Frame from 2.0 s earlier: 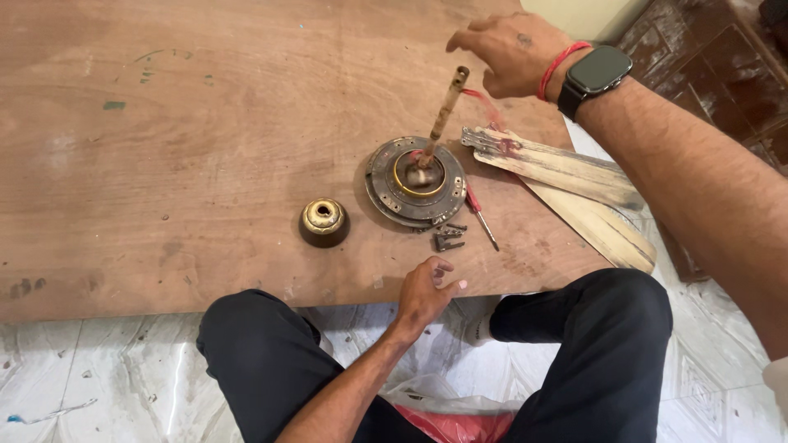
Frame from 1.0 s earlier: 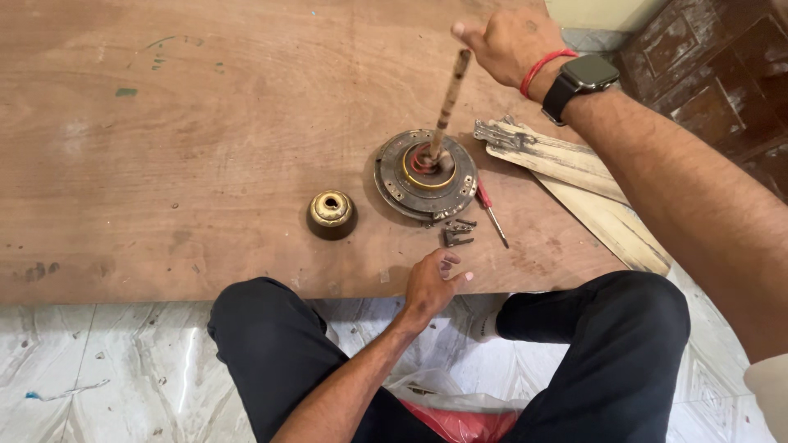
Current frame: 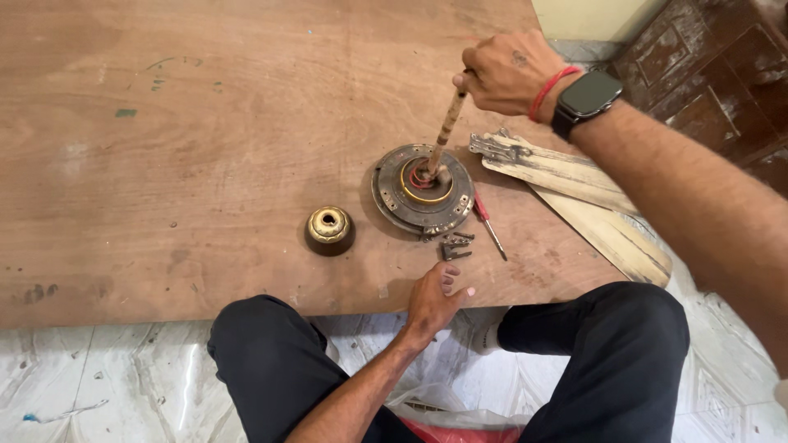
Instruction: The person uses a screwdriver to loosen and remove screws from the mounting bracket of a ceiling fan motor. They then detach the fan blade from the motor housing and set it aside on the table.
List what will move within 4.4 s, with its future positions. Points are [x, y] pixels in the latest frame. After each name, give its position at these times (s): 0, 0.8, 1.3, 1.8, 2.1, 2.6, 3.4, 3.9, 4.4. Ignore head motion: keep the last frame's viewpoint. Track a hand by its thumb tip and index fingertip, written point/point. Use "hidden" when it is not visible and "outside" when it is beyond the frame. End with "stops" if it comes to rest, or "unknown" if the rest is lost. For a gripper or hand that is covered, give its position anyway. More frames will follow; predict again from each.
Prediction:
left hand: [473, 292]/[456, 271] [474, 293]/[458, 276] [475, 292]/[459, 275] [475, 291]/[459, 274] [473, 288]/[458, 272] [473, 288]/[458, 271] [471, 285]/[455, 268] [458, 270]/[441, 250] [458, 270]/[440, 250]
right hand: [462, 78]/[485, 78] [459, 74]/[455, 58] [456, 80]/[458, 64] [467, 83]/[493, 79] [449, 50]/[491, 70] [462, 90]/[462, 64] [465, 76]/[498, 77] [458, 65]/[484, 46] unknown

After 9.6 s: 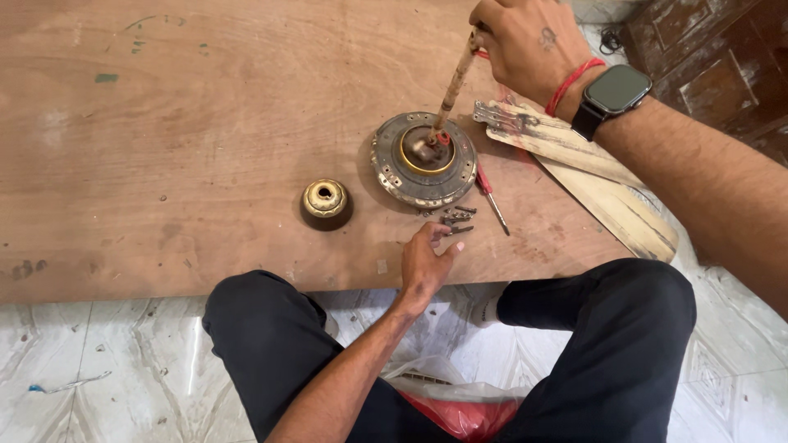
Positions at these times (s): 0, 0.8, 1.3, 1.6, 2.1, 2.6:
right hand: [479, 35]/[480, 26] [473, 16]/[503, 38] [487, 48]/[484, 38] [481, 18]/[499, 17] [466, 34]/[494, 28] [460, 29]/[492, 25]

